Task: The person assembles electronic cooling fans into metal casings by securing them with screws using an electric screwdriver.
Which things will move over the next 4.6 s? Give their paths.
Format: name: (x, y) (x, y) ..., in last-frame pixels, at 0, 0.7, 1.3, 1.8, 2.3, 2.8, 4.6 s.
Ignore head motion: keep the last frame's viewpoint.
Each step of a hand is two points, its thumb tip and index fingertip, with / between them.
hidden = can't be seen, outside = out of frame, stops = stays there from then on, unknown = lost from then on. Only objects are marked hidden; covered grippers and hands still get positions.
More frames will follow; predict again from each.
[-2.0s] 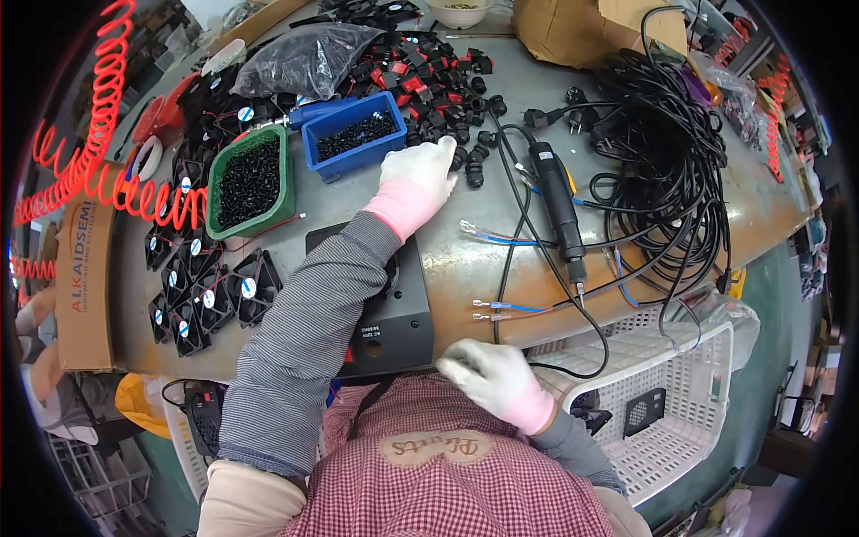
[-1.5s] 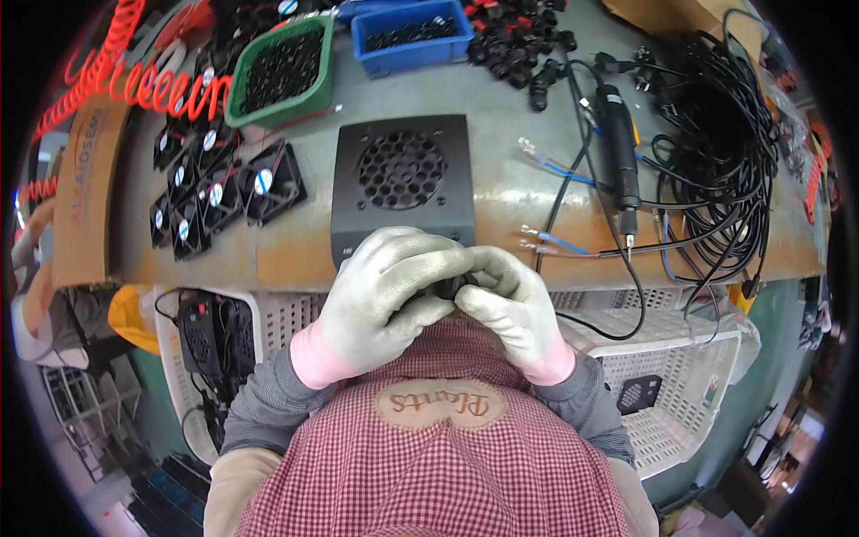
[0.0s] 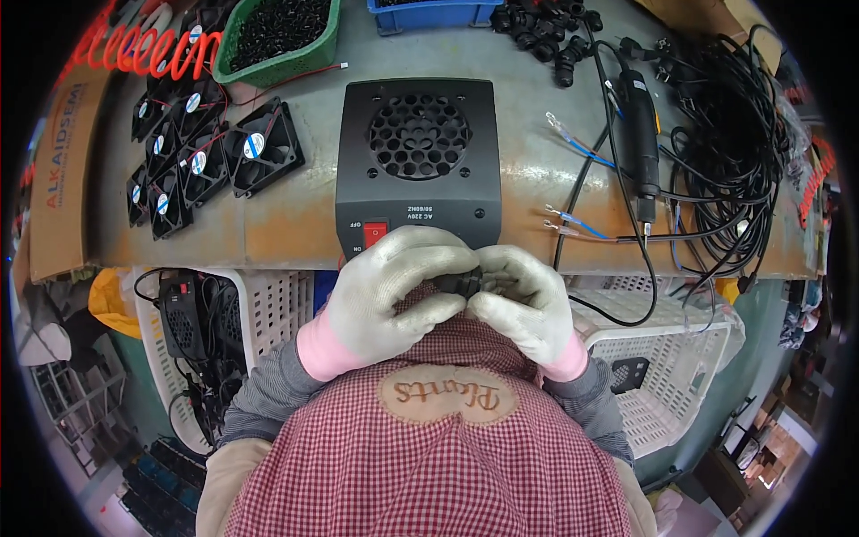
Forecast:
black metal fan casing with red switch: (419, 164) (419, 164) (419, 164) (419, 164) (419, 164) (419, 164) (327, 141)
black plastic cable gland: (456, 282) (456, 281) (463, 283) (454, 281) (460, 293) (449, 308) (327, 230)
black plastic lock nut: (474, 281) (471, 277) (480, 280) (470, 272) (469, 289) (456, 304) (357, 259)
left hand: (457, 303)/(468, 258) (460, 303)/(462, 264) (458, 302)/(466, 266) (453, 298)/(462, 264) (449, 313)/(457, 285) (437, 332)/(446, 308) (369, 270)/(302, 190)
right hand: (472, 296)/(462, 259) (480, 268)/(468, 247) (469, 310)/(462, 239) (468, 303)/(460, 260) (464, 298)/(458, 281) (460, 316)/(444, 310) (362, 284)/(350, 227)

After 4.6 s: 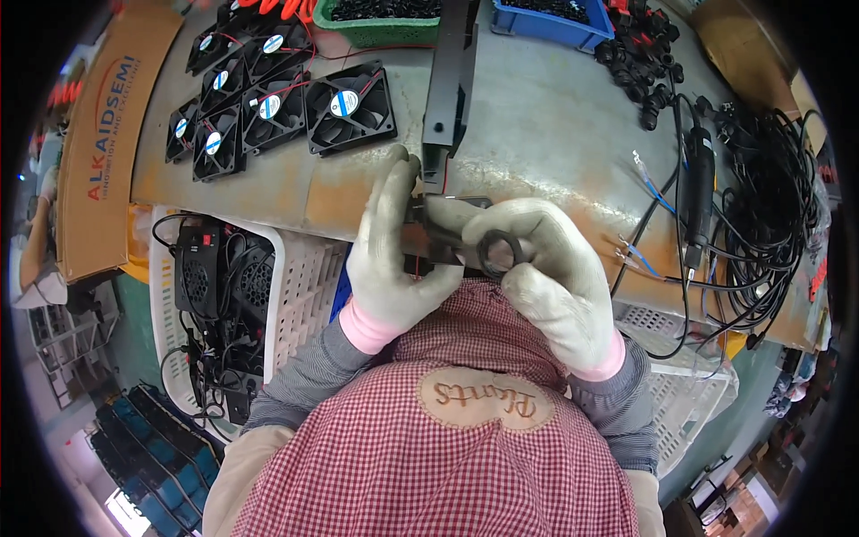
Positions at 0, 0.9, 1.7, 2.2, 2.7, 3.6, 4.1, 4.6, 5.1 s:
black metal fan casing with red switch: (447, 121) (423, 124) (429, 126) (409, 121) (412, 117) (400, 120) (401, 120) (407, 121) (409, 122)
black plastic cable gland: (416, 211) hidden (378, 196) hidden hidden hidden hidden hidden hidden
black plastic lock nut: (499, 252) hidden hidden hidden (434, 172) hidden hidden (439, 170) hidden
left hand: (446, 261)/(402, 163) (428, 239)/(380, 154) (393, 204)/(387, 167) (391, 209)/(376, 168) (387, 203)/(374, 165) (389, 207)/(371, 170) (391, 208)/(374, 167) stops
right hand: (519, 281)/(482, 217) (416, 219)/(423, 183) (422, 219)/(425, 183) (419, 218)/(424, 179) (412, 211)/(425, 175) (420, 204)/(434, 182) (415, 202)/(428, 167) (434, 204)/(432, 164) (426, 215)/(424, 177)

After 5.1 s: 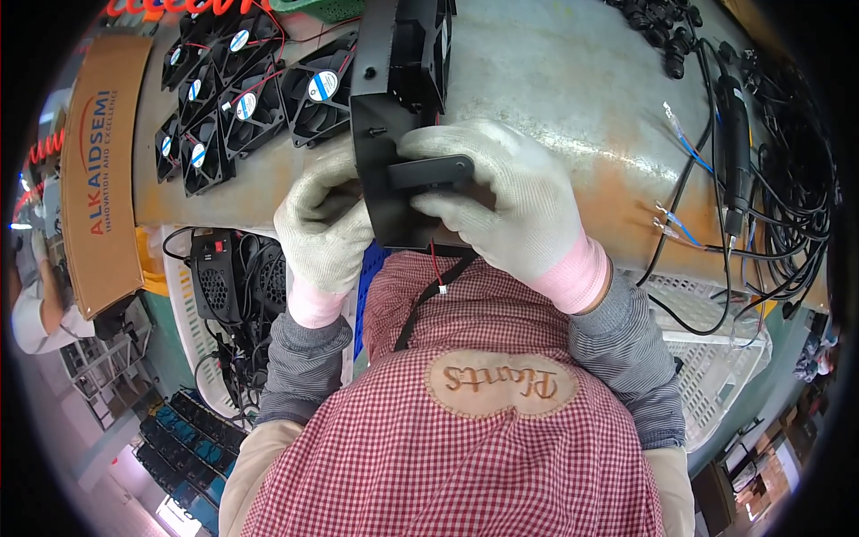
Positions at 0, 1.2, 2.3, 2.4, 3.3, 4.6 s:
black metal fan casing with red switch: (397, 94) (387, 89) (378, 99) (376, 100) (384, 97) (390, 92)
right hand: (430, 200)/(420, 157) (419, 200)/(410, 153) (402, 198)/(411, 152) (406, 200)/(413, 154) (418, 193)/(418, 145) (428, 199)/(427, 158)

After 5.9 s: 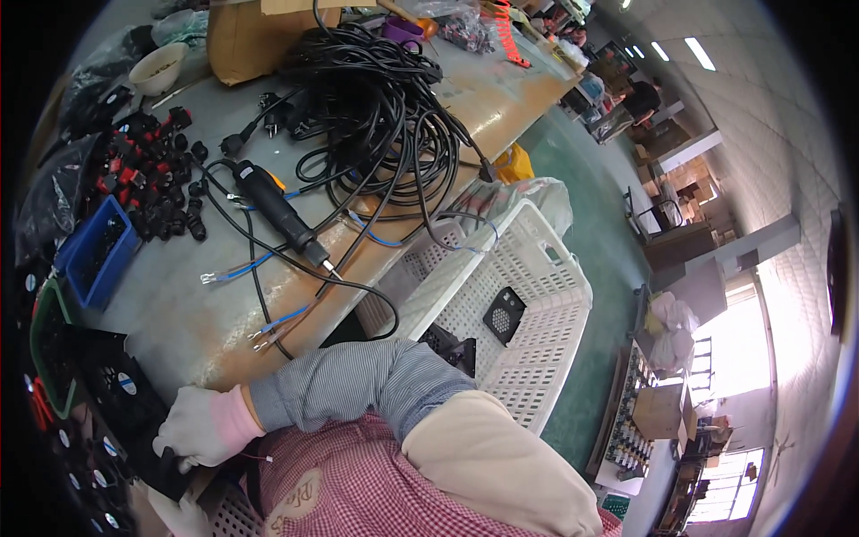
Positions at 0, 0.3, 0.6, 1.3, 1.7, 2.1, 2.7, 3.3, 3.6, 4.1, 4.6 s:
black metal fan casing with red switch: (123, 400) (119, 428) (133, 404) (160, 403) (155, 376) (185, 359) (184, 360) (158, 373) stops
black plastic cable gland: hidden hidden hidden hidden (197, 445) (217, 412) (222, 398) (194, 431) (200, 439) (205, 436) (198, 444)
left hand: (174, 486)/(158, 462) (187, 494)/(164, 465) (189, 479)/(190, 457) (208, 478)/(194, 470) (213, 458)/(186, 443) (222, 443)/(179, 414) (217, 452)/(199, 437) (205, 445)/(188, 437) (212, 443)/(189, 432) (215, 447)/(190, 434) (205, 451)/(190, 441)
right hand: (195, 476)/(183, 455) (194, 478)/(185, 457) (203, 463)/(180, 448) (208, 461)/(197, 451) (217, 435)/(202, 419) (246, 389)/(220, 363) (250, 375)/(233, 356) (235, 440)/(210, 410) (235, 450)/(214, 413) (233, 456)/(214, 422) (227, 460)/(214, 426)

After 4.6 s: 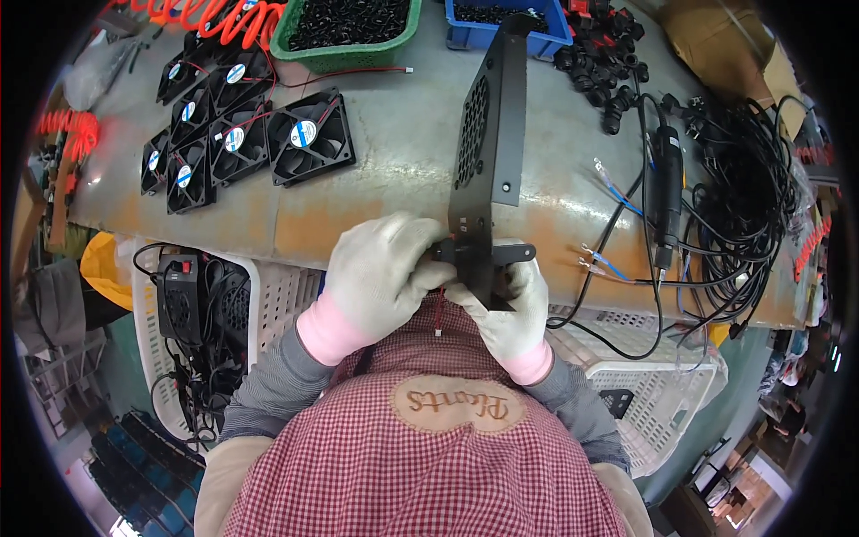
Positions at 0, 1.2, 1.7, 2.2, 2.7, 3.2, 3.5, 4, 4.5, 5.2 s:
black metal fan casing with red switch: (490, 161) (511, 208) (502, 152) (540, 174) (545, 174) (578, 193) (589, 173) (569, 172) (567, 176) (563, 179)
black plastic cable gland: (446, 251) hidden (466, 238) (526, 243) (539, 245) (571, 270) (565, 254) (543, 249) (538, 249) (529, 246)
black power cord with blue wire ends: hidden (780, 173) (791, 110) (193, 187) (257, 258) (213, 250) (244, 283) (268, 302) (242, 303) (249, 303)
left hand: (447, 266)/(436, 237) (774, 196)/(784, 197) (757, 42)/(747, 31) (82, 113)/(91, 149) (199, 173)/(174, 154) (502, 66)/(493, 61) (543, 247)/(557, 233) (509, 263)/(502, 258) (502, 253)/(501, 246) (494, 257)/(500, 240)
right hand: (445, 291)/(470, 255) (470, 273)/(479, 226) (474, 271)/(481, 235) (513, 265)/(535, 224) (525, 266)/(556, 225) (564, 288)/(580, 253) (570, 269)/(582, 241) (544, 271)/(553, 254) (536, 267)/(551, 244) (532, 262)/(548, 243)

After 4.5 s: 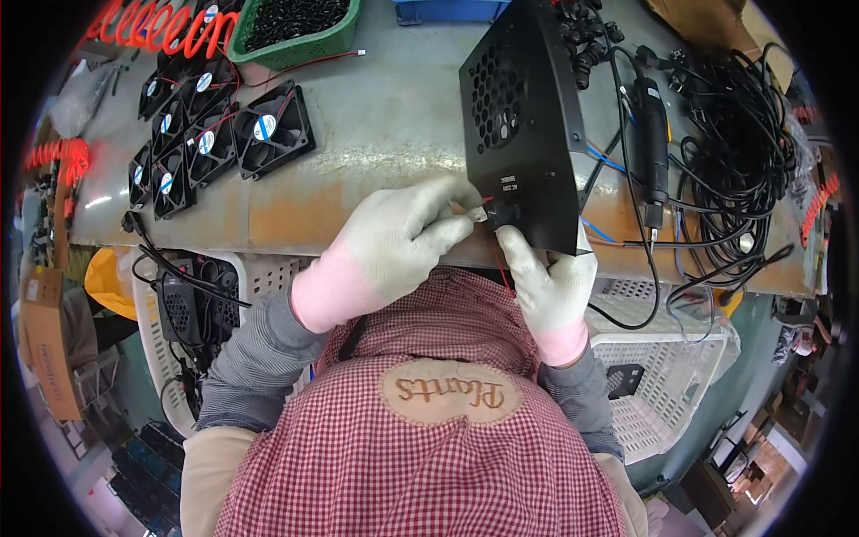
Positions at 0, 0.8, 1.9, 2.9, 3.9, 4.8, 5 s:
black metal fan casing with red switch: (523, 132) (518, 135) (518, 131) (495, 129) (494, 130) (488, 128) (499, 128)
black plastic cable gland: (501, 212) (490, 210) (485, 202) (477, 202) (448, 205) (449, 207) (456, 205)
black power cord with blue wire ends: (221, 295) (227, 295) (232, 295) (237, 285) (234, 269) (222, 256) (229, 259)
left hand: (459, 219)/(461, 213) (453, 225)/(455, 206) (443, 225)/(441, 196) (452, 236)/(442, 184) (429, 210)/(416, 198) (444, 195)/(434, 204) (459, 230)/(445, 203)
right hand: (500, 231)/(515, 205) (495, 226)/(510, 204) (489, 223)/(498, 196) (480, 214)/(499, 183) (498, 245)/(498, 190) (483, 229)/(483, 192) (491, 230)/(490, 193)

